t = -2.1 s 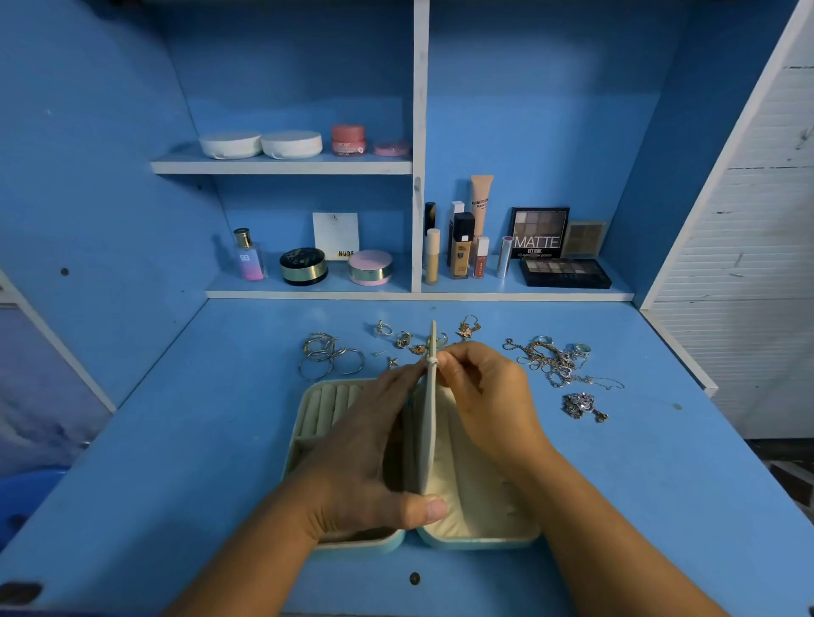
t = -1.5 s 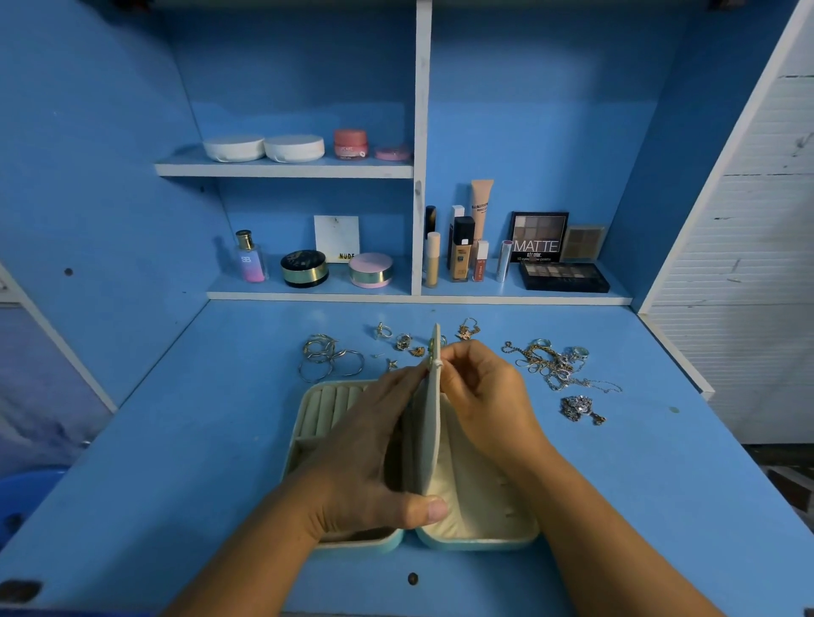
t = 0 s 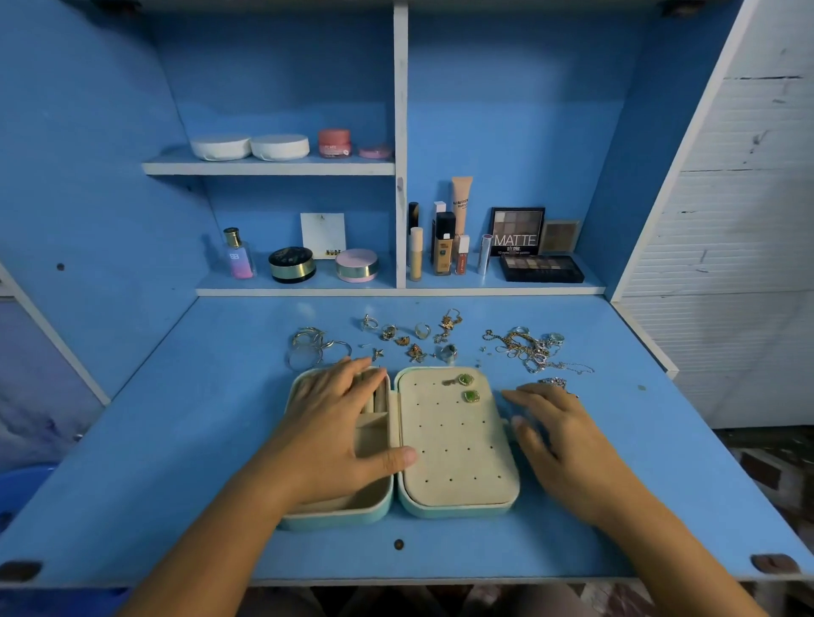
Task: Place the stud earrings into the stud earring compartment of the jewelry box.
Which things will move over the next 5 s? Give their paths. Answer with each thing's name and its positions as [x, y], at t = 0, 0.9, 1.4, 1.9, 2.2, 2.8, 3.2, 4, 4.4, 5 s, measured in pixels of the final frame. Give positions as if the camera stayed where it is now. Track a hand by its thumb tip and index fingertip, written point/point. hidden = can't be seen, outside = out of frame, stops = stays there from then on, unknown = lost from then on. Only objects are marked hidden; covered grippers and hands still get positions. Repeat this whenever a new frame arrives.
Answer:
small oblong stud earring: hidden hidden hidden hidden hidden hidden [430, 326] [453, 387] [457, 398] [458, 397]
left hand: [414, 451]/[388, 360] [362, 349]/[372, 341] [389, 367]/[391, 363] [388, 343]/[390, 332] [372, 315]/[380, 303] [400, 324]/[402, 326] [426, 326]/[427, 327] [450, 390]/[450, 390] [449, 398]/[447, 401] [471, 512]/[459, 376]
right hand: [512, 417]/[500, 390] [508, 429]/[500, 401] [509, 430]/[505, 399] [519, 433]/[514, 421] [507, 431]/[504, 411] [511, 422]/[503, 409] [510, 423]/[503, 411] [511, 429]/[505, 414] [511, 429]/[505, 414] [503, 417]/[507, 430]

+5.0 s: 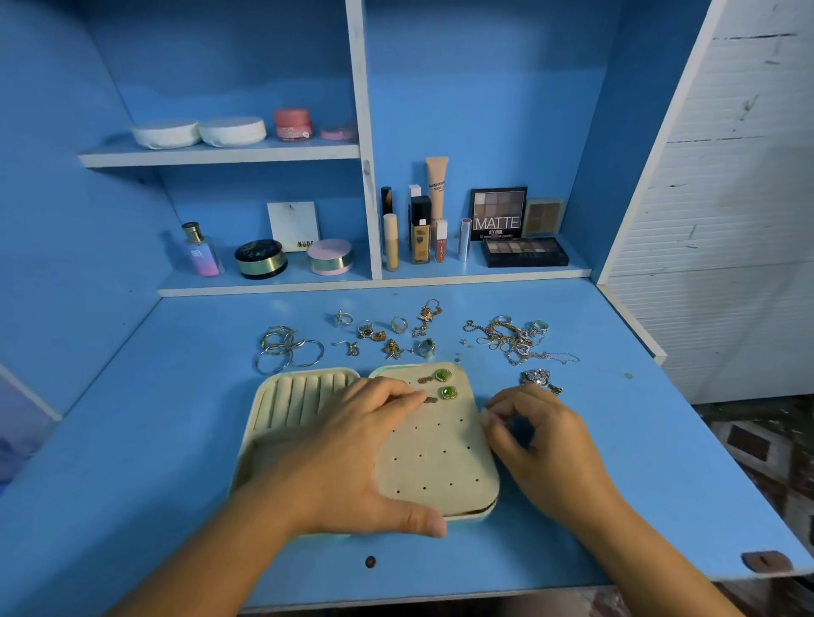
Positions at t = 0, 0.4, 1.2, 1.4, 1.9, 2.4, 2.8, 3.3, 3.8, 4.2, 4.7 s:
cream perforated earring panel of jewelry box: [432, 440] [403, 412] [388, 410] [387, 410] [383, 408] stops
left hand: [445, 527]/[434, 376] [416, 494]/[406, 360] [394, 490]/[387, 362] [394, 488]/[387, 362] [395, 484]/[383, 366] [393, 483]/[382, 365] stops
right hand: [483, 417]/[486, 431] [439, 376]/[419, 367] [459, 357]/[453, 348] [457, 357]/[452, 353] [476, 359]/[474, 340] [463, 353]/[457, 345] [458, 350]/[458, 348] [453, 339]/[453, 338] [416, 405]/[417, 401] [406, 399]/[400, 391] [406, 366]/[403, 373]

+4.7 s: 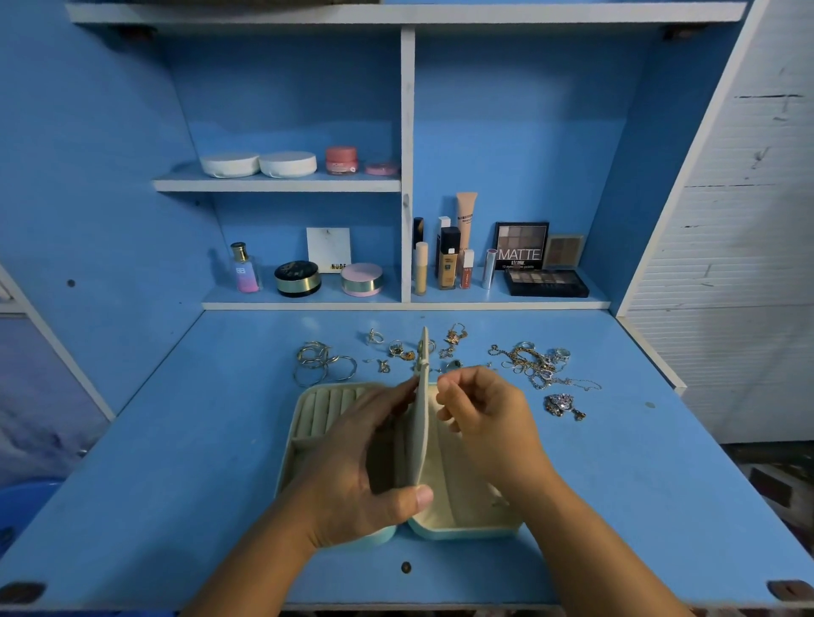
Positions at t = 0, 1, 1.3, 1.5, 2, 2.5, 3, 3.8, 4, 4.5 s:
cream perforated earring panel of jewelry box: [418, 417] [419, 417] [419, 417] [419, 417] [423, 419] [428, 421] [446, 432] [462, 459] stops
small oblong stud earring: hidden hidden hidden hidden hidden hidden [444, 389] [459, 417] stops
left hand: [431, 484]/[424, 384] [431, 481]/[424, 383] [431, 483]/[427, 381] [432, 484]/[428, 378] [433, 491]/[430, 380] [437, 493]/[434, 380] [460, 519]/[443, 393] [461, 511]/[450, 421] [442, 432]/[431, 397] [401, 348]/[409, 335]
right hand: [441, 382]/[439, 388] [433, 376]/[424, 386] [426, 376]/[420, 383] [432, 371]/[421, 379] [431, 381]/[425, 384] [433, 386]/[429, 385] [480, 404]/[454, 377] [518, 422]/[507, 397] [508, 433]/[499, 400] [508, 437]/[500, 409]

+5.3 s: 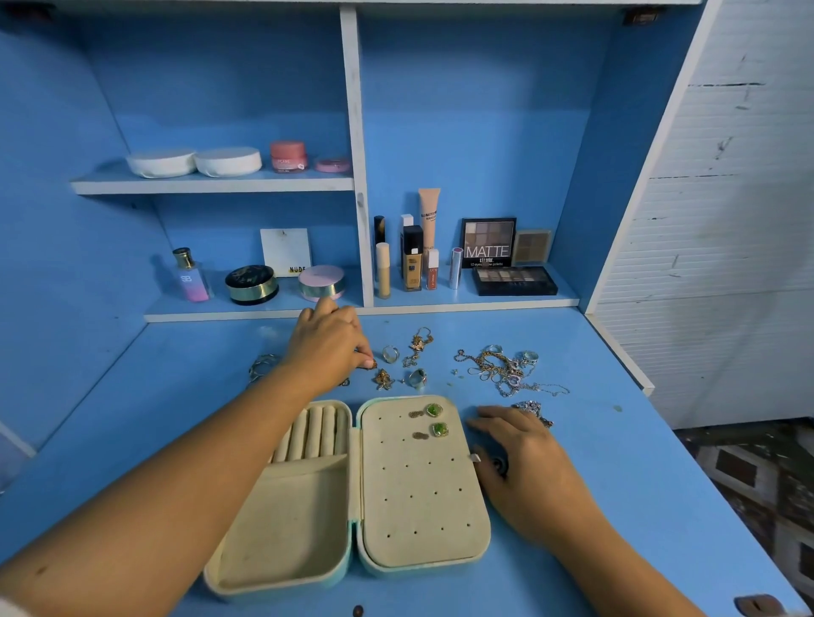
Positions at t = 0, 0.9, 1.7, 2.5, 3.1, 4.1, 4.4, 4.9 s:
gold bow-shaped stud earring: [370, 364] [368, 369] [390, 438] [437, 453] [448, 454] [446, 460] stops
left hand: [379, 357]/[375, 350] [377, 362]/[382, 358] [394, 436]/[397, 438] [444, 455]/[447, 461] [451, 453]/[457, 454] [442, 434]/[443, 434] [441, 454]/[447, 449] [428, 452]/[452, 458]
right hand: [475, 452]/[466, 424] [475, 453]/[467, 424] [487, 439]/[469, 444] [481, 455]/[477, 463] stops

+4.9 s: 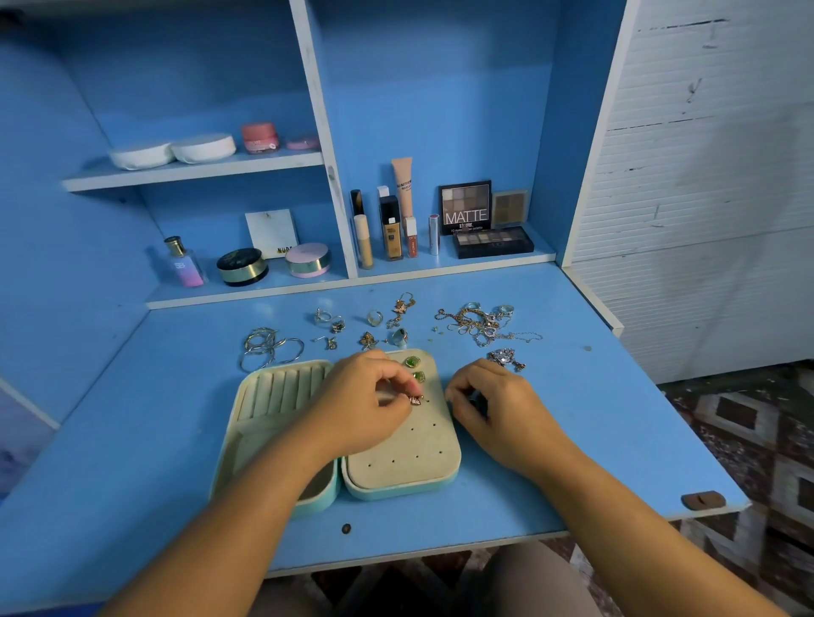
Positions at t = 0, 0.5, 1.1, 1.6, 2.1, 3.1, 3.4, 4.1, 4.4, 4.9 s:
cream perforated earring panel of jewelry box: [403, 425] [403, 425] [370, 390] [348, 388] [328, 387] stops
left hand: [405, 396]/[424, 397] [439, 440]/[430, 394] [390, 434]/[371, 349] [350, 430]/[338, 352] [330, 428]/[323, 349] [327, 428]/[322, 353] [326, 429]/[321, 354] [335, 428]/[327, 349] stops
right hand: [453, 393]/[451, 399] [451, 394]/[450, 400] [387, 363]/[375, 342] [455, 318]/[446, 310] [432, 317]/[436, 317] [436, 317]/[438, 316] [433, 315]/[438, 317] [354, 362]/[348, 369] [345, 353]/[338, 361] [346, 350]/[339, 360]

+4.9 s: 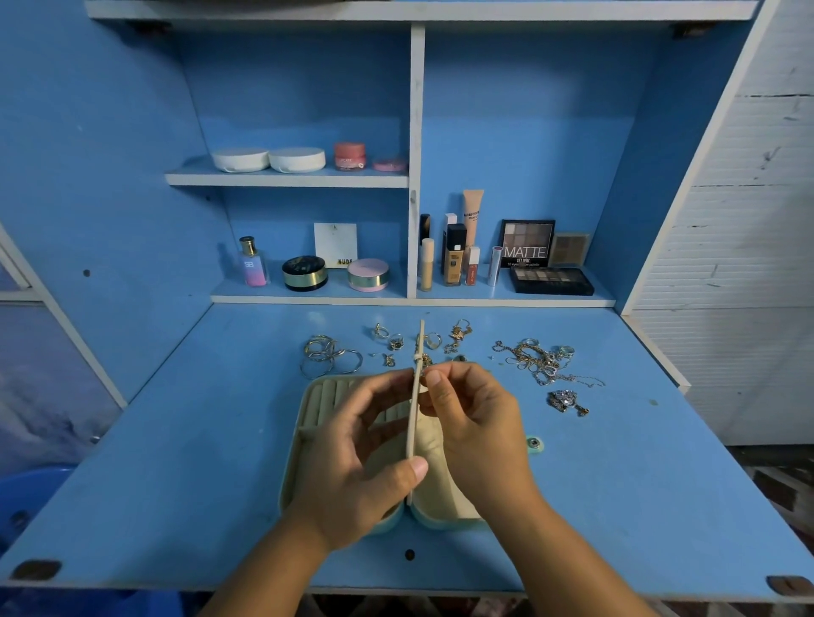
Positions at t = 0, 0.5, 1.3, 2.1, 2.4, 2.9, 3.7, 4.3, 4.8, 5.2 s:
cream perforated earring panel of jewelry box: [415, 410] [415, 409] [416, 407] [442, 415] [462, 436] [466, 449] stops
gold bow-shaped stud earring: hidden hidden hidden [443, 386] [482, 415] [483, 431] stops
left hand: [424, 449]/[421, 369] [423, 447]/[418, 371] [424, 449]/[417, 372] [465, 475]/[442, 378] [478, 494]/[441, 394] [464, 484]/[442, 399] [452, 324]/[453, 318] [416, 348]/[424, 342] [428, 352]/[433, 349] [424, 348]/[424, 347]
right hand: [432, 372]/[424, 380] [431, 372]/[423, 381] [424, 375]/[417, 375] [454, 392]/[450, 346] [504, 437]/[500, 387] [523, 432]/[513, 401] [519, 440]/[513, 414] stops

